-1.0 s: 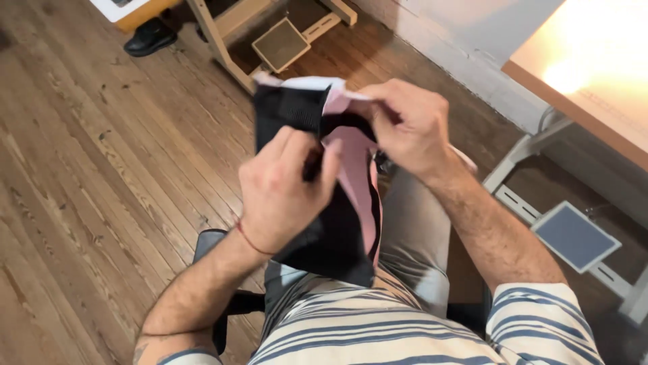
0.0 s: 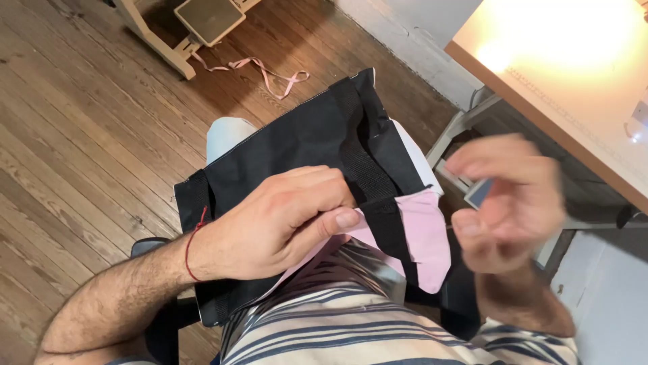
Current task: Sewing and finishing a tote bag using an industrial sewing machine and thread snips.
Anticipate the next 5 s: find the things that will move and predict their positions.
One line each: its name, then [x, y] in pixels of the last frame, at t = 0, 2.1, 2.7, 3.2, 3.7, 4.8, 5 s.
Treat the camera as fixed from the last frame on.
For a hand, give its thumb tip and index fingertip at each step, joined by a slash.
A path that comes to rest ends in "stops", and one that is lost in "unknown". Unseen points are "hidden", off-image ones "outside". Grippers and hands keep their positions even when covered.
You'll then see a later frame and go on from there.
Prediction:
pink, white and black tote bag: [324, 162] [456, 11] [578, 33] [591, 44] [602, 49] [630, 46] [631, 44]
left hand: [353, 220]/[338, 220] [543, 32]/outside [612, 137]/[641, 117] [602, 141]/[626, 132] [626, 127]/[634, 119] [647, 116]/outside [644, 117]/outside
right hand: [457, 205]/[459, 179] [536, 63]/[519, 61] [592, 153]/[579, 166] [609, 155]/[624, 147] [611, 155]/[635, 141] [617, 140]/[642, 136] [619, 139]/[645, 135]

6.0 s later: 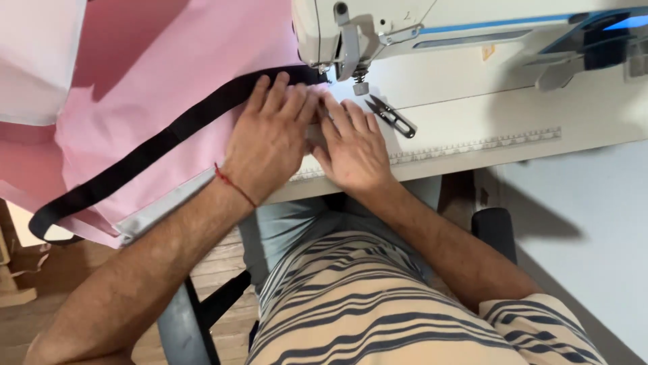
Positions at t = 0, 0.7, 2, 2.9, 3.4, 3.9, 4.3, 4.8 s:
left hand: [307, 139]/[309, 87] [312, 124]/[311, 91] [310, 102]/[310, 80] [309, 106]/[313, 84] [311, 106]/[314, 87] [310, 109]/[314, 90] [311, 102]/[312, 84] [310, 113]/[314, 93]
right hand: [315, 151]/[323, 109] [416, 120]/[425, 91] [511, 112]/[529, 87] [513, 114]/[540, 82] [521, 113]/[526, 89] [514, 119]/[544, 82] [520, 116]/[528, 87] [523, 116]/[537, 84]

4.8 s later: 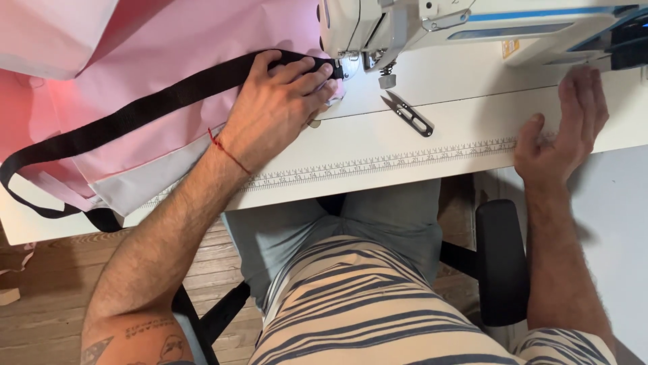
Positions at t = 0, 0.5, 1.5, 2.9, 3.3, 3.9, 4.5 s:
pink, white and black tote bag: [152, 76] [149, 73] [151, 76] [142, 66] [109, 87] [85, 115] [83, 121]
black thread snips: [409, 115] [409, 115] [409, 115] [409, 115] [409, 111] [291, 114] [293, 116]
left hand: [325, 108]/[329, 87] [324, 95]/[327, 76] [324, 97]/[329, 78] [317, 113]/[325, 91] [287, 133]/[296, 110] [265, 143]/[267, 111] [261, 146]/[263, 114]
right hand: [541, 116]/[558, 84] [539, 119]/[561, 83] [538, 117]/[565, 80] outside [416, 129]/[428, 101] [296, 127]/[299, 104] [298, 129]/[301, 108]

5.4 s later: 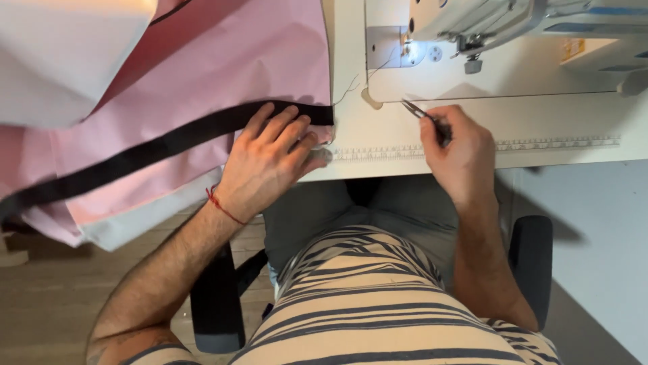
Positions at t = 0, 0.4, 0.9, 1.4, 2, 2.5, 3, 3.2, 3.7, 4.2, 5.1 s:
pink, white and black tote bag: [152, 101] [138, 117] [136, 132] [258, 85] [260, 134] stops
black thread snips: [427, 119] [411, 121] [301, 125] [258, 141] [251, 133] [297, 191] [287, 180] [293, 176] [302, 177] [293, 173] [275, 183]
left hand: [319, 161]/[309, 136] [321, 171]/[314, 168] [291, 209]/[269, 200] [190, 190]/[164, 188] [258, 207]/[250, 205] [275, 216]/[275, 212] [281, 211]/[282, 207] [279, 213]/[280, 209] [284, 213]/[284, 210] [280, 209]/[279, 204] [279, 209]/[281, 204]
right hand: [423, 121]/[431, 114] [404, 121]/[399, 117] [288, 143]/[277, 111] [250, 158]/[266, 138] [247, 115]/[245, 138] [291, 179]/[320, 182] [294, 182]/[299, 172] [307, 183]/[301, 171] [302, 165]/[329, 184] [305, 185]/[296, 159] [280, 189]/[278, 170]

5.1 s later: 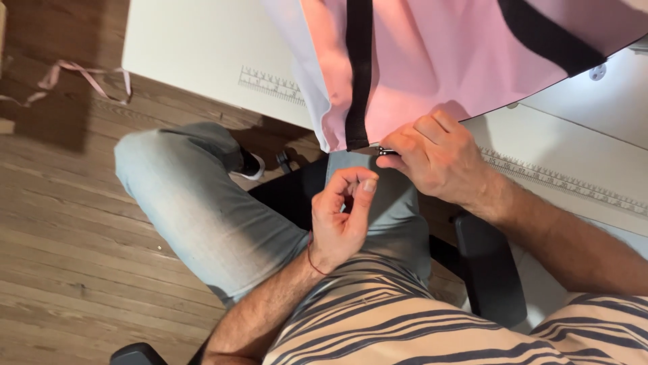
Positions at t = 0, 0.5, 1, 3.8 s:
black thread snips: [379, 151] [430, 128] hidden hidden
left hand: [369, 182]/[370, 177] [158, 204]/[86, 207] outside outside
right hand: [377, 160]/[391, 138] [417, 137]/[421, 120] outside unknown

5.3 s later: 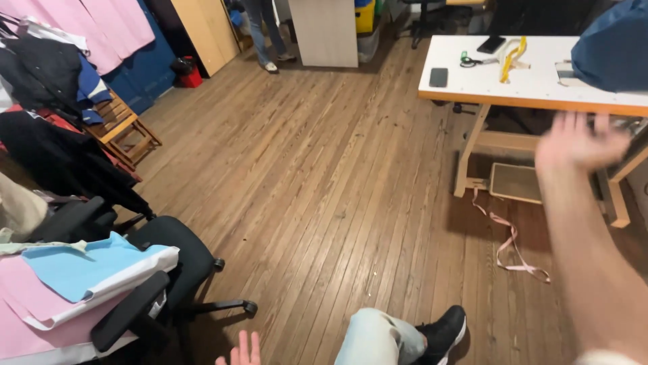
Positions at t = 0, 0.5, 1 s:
left hand: [218, 355]/[231, 354] outside outside

